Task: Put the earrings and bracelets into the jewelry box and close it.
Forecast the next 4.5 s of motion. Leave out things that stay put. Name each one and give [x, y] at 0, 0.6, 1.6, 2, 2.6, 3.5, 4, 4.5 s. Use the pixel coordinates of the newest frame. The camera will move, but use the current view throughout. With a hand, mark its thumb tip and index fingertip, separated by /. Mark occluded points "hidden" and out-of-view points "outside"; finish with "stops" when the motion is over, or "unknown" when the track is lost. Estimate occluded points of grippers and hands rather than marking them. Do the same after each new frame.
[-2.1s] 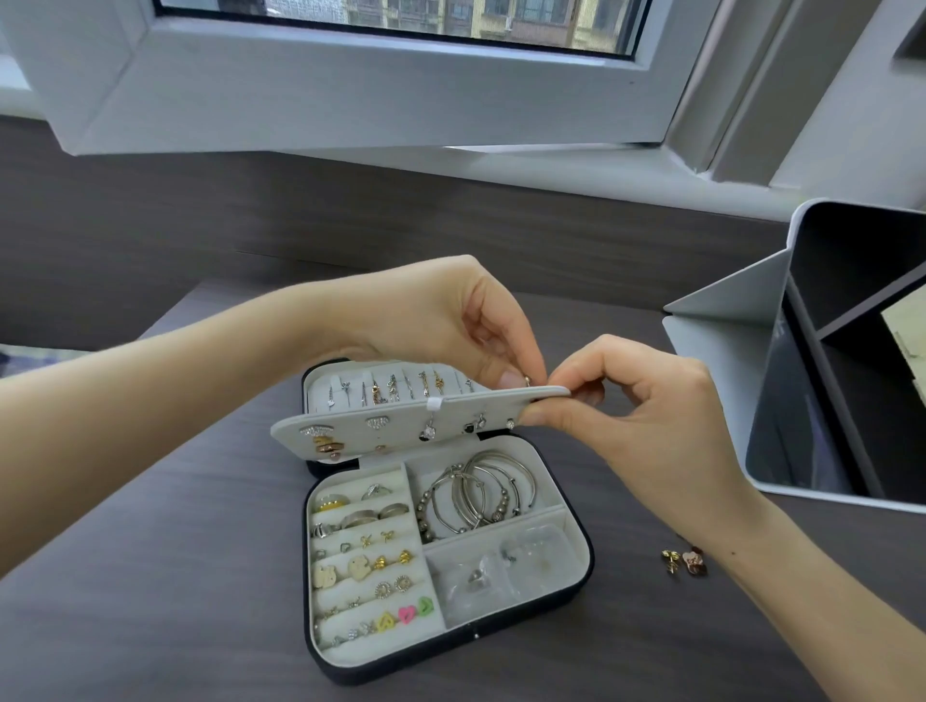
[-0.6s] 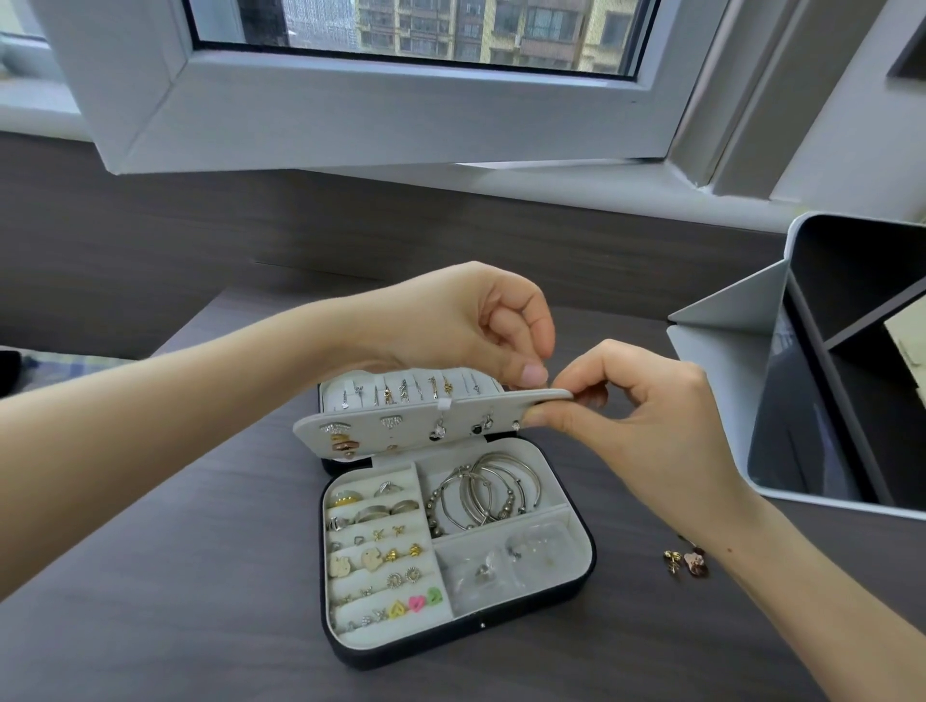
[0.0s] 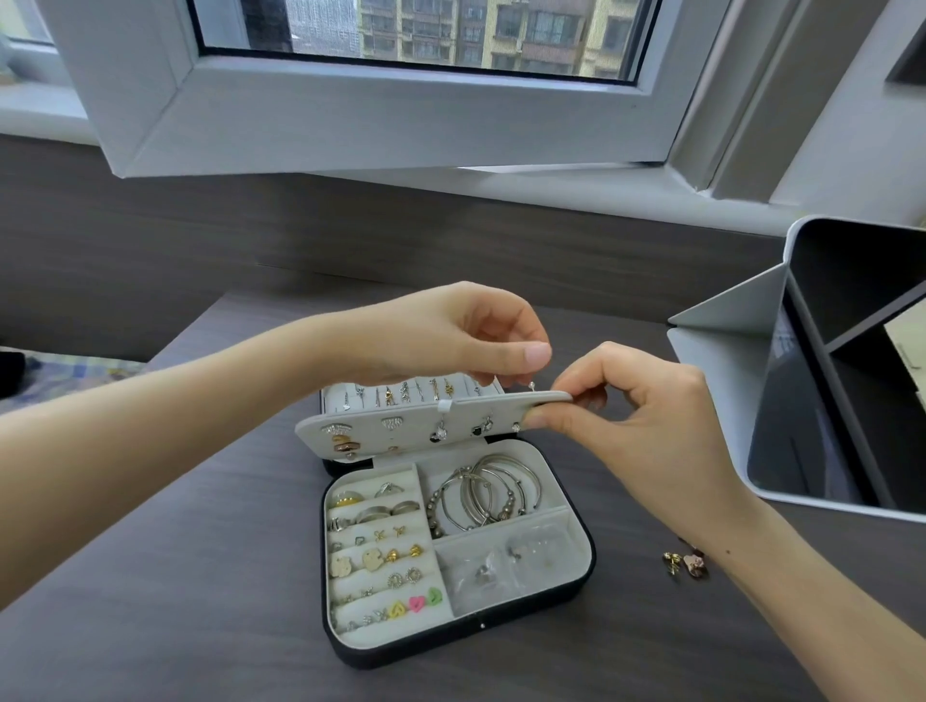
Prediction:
jewelry box's hinged white earring panel: [431, 424] [432, 424] [432, 423] [431, 402] [425, 386] [414, 389] stops
red stud earring: [531, 391] hidden hidden [510, 355] stops
red stud earring: [697, 551] [697, 551] [697, 551] [697, 551] [680, 541] [506, 326] [493, 321] [492, 323]
left hand: [548, 361]/[546, 366] [540, 392]/[545, 392] [552, 382]/[538, 398] [507, 369]/[532, 345] [485, 330]/[507, 318] [497, 317]/[500, 320] [501, 305]/[497, 326] [494, 307]/[491, 326]
right hand: [523, 411]/[553, 406] [522, 412]/[551, 405] [521, 412]/[552, 405] [542, 402]/[555, 361] [667, 524]/[683, 539] [510, 306]/[514, 315] [490, 321]/[527, 291] [498, 299]/[490, 345]

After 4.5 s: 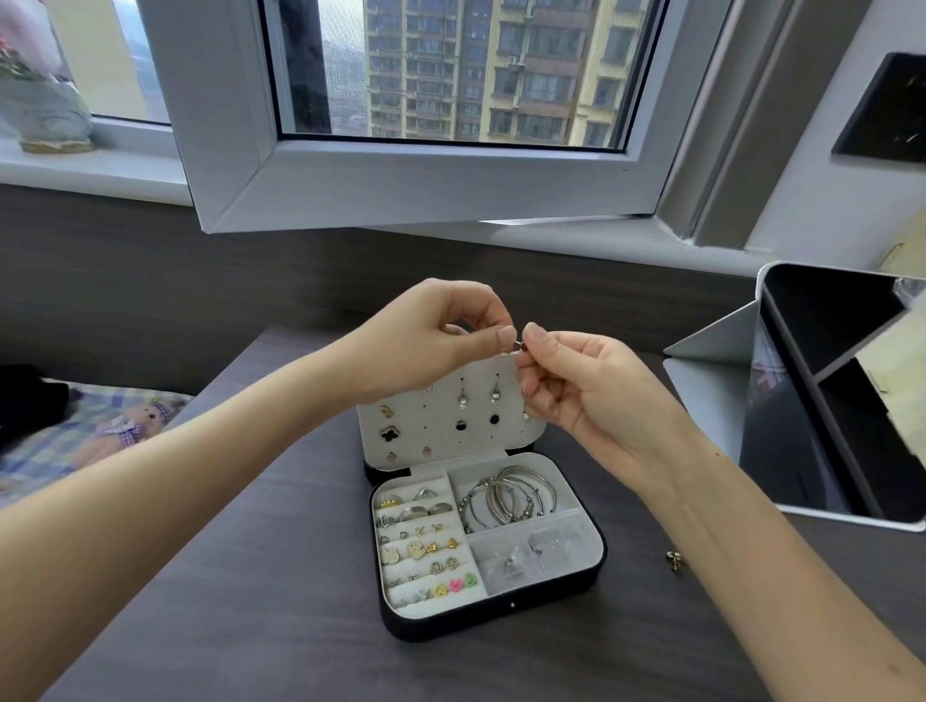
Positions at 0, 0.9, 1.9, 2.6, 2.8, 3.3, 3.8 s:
red stud earring: [519, 346] [516, 342] [520, 344] [522, 339] [531, 338] [525, 392] [525, 397]
left hand: [516, 335]/[514, 350] [518, 333]/[515, 349] [526, 332]/[504, 367] [526, 323]/[515, 355] [519, 319]/[508, 355] [503, 304]/[502, 331] [510, 323]/[503, 350]
right hand: [521, 329]/[515, 365] [514, 330]/[517, 366] [536, 343]/[535, 352] [523, 331]/[519, 368] [531, 344]/[539, 351] [523, 397]/[534, 405] [514, 407]/[548, 387]

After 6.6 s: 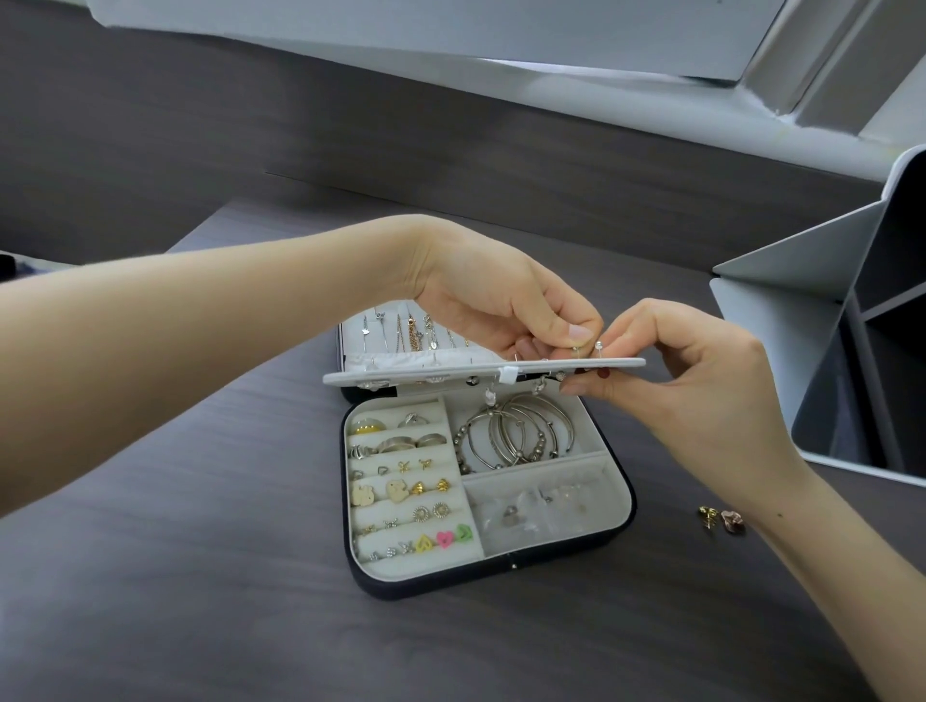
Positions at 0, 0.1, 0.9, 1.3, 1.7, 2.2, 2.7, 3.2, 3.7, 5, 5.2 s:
jewelry box's hinged white earring panel: [485, 373] [485, 373] [485, 374] [485, 374] [485, 373] [484, 371] [485, 370] [485, 371] [492, 374] [434, 327] [435, 318]
gold bow earring: [708, 515] [708, 515] [708, 515] [708, 515] [708, 515] [708, 515] [708, 515] [708, 515] [708, 515] [453, 327] [397, 294]
right hand: [560, 381]/[594, 369] [560, 382]/[592, 370] [561, 382]/[592, 368] [561, 385]/[596, 375] [561, 384]/[594, 373] [564, 385]/[596, 374] [561, 382]/[591, 371] [563, 380]/[594, 369] [560, 374]/[596, 359] [459, 311]/[461, 328] [402, 282]/[408, 306]

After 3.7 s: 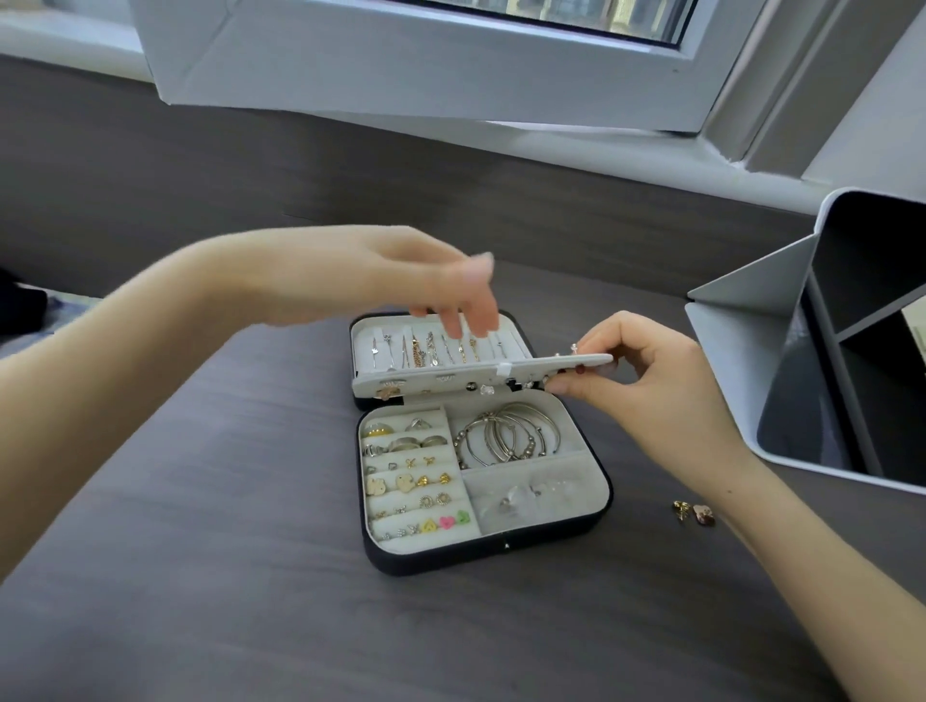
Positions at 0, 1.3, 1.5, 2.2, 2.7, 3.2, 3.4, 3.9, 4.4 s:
jewelry box's hinged white earring panel: [482, 375] [445, 329] [447, 326] [448, 320] [458, 330] [438, 326] [437, 329] [447, 336] [452, 402]
gold bow earring: [680, 508] [444, 344] [393, 315] [381, 339] [383, 338] [396, 332] [391, 323] [383, 336] hidden
left hand: [506, 277]/[499, 337] [412, 313]/[422, 327] [409, 312]/[409, 326] [409, 342]/[409, 339] [405, 338]/[405, 342] [377, 293]/[384, 302] [369, 284]/[382, 292] [350, 287]/[374, 296] [386, 369]/[397, 368]
right hand: [541, 380]/[572, 368] [455, 327]/[457, 342] [408, 304]/[413, 324] [387, 330]/[403, 351] [403, 335]/[394, 351] [423, 332]/[425, 346] [421, 319]/[417, 330] [419, 331]/[470, 316] [441, 377]/[485, 385]

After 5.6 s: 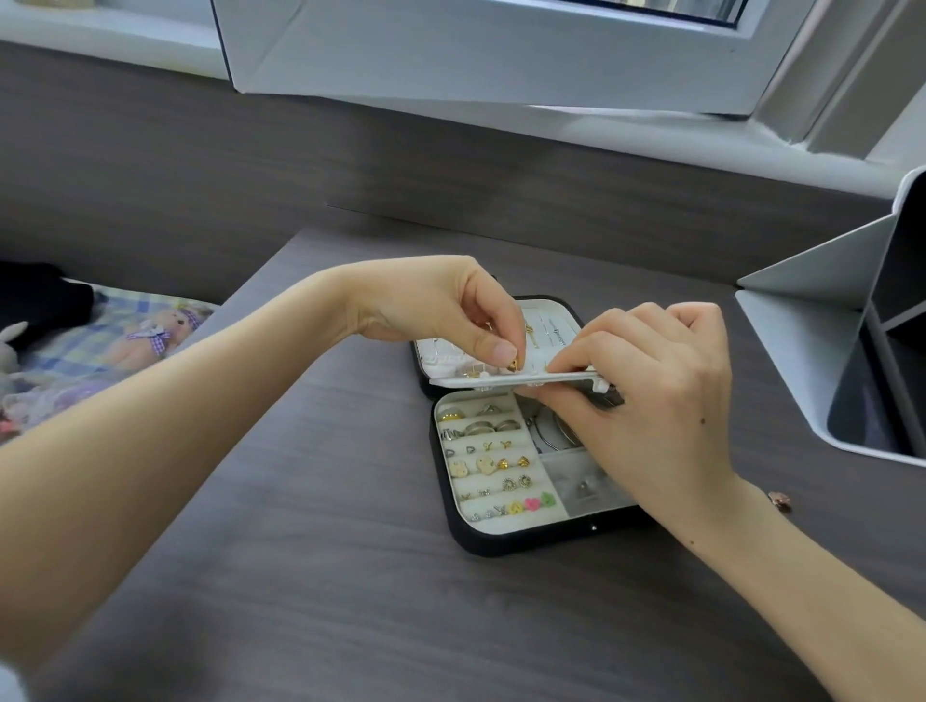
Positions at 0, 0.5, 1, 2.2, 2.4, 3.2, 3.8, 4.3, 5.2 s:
jewelry box's hinged white earring panel: [544, 379] [545, 372] [543, 377] [546, 344] [528, 316] [521, 317] [517, 313] [515, 314] [533, 309]
gold bow earring: [514, 371] hidden hidden [501, 310] stops
rose-gold flower earring: [780, 501] [780, 501] [780, 501] [780, 501] [780, 501] [780, 501] [684, 412] [597, 330] [467, 300]
left hand: [516, 368]/[526, 371] [533, 372]/[535, 367] [523, 369]/[518, 362] [472, 328]/[489, 302] [453, 282]/[454, 240] [472, 332]/[487, 315] [460, 345]/[482, 324] [489, 336]/[488, 327] [468, 307]/[476, 320]
right hand: [521, 351]/[562, 364] [526, 344]/[565, 362] [523, 346]/[566, 364] [587, 373]/[618, 306] [786, 436]/[762, 432] [715, 381]/[713, 396] [703, 440]/[702, 452] [591, 330]/[575, 329] [457, 312]/[452, 288]

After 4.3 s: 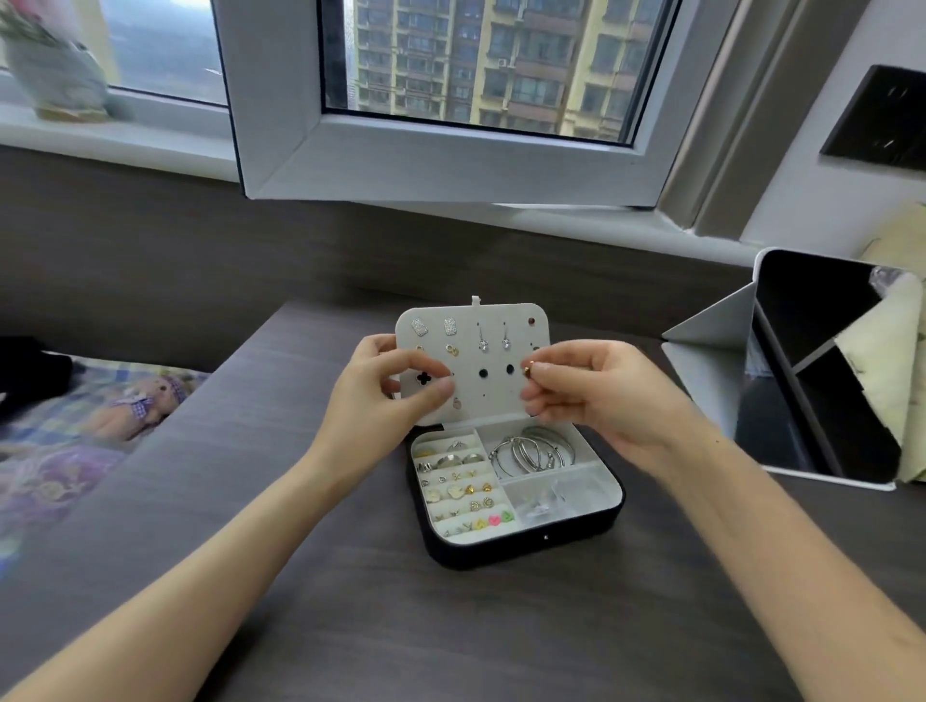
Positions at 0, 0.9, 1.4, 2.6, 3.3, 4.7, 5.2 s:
jewelry box's hinged white earring panel: [473, 363] [485, 358] [496, 362] [482, 373] [494, 415] [491, 416] [487, 411]
rose-gold flower earring: [527, 369] [433, 350] [430, 392] [454, 386] hidden hidden hidden
left hand: [453, 382]/[452, 374] [435, 358]/[442, 368] [431, 400]/[429, 411] [404, 363]/[414, 372] [465, 400]/[467, 410] [473, 408]/[473, 397] [415, 352]/[389, 373]
right hand: [532, 373]/[519, 373] [427, 362]/[422, 344] [429, 403]/[431, 403] [464, 382]/[515, 343] [469, 395]/[526, 401] [470, 397]/[529, 403] [467, 400]/[522, 386]

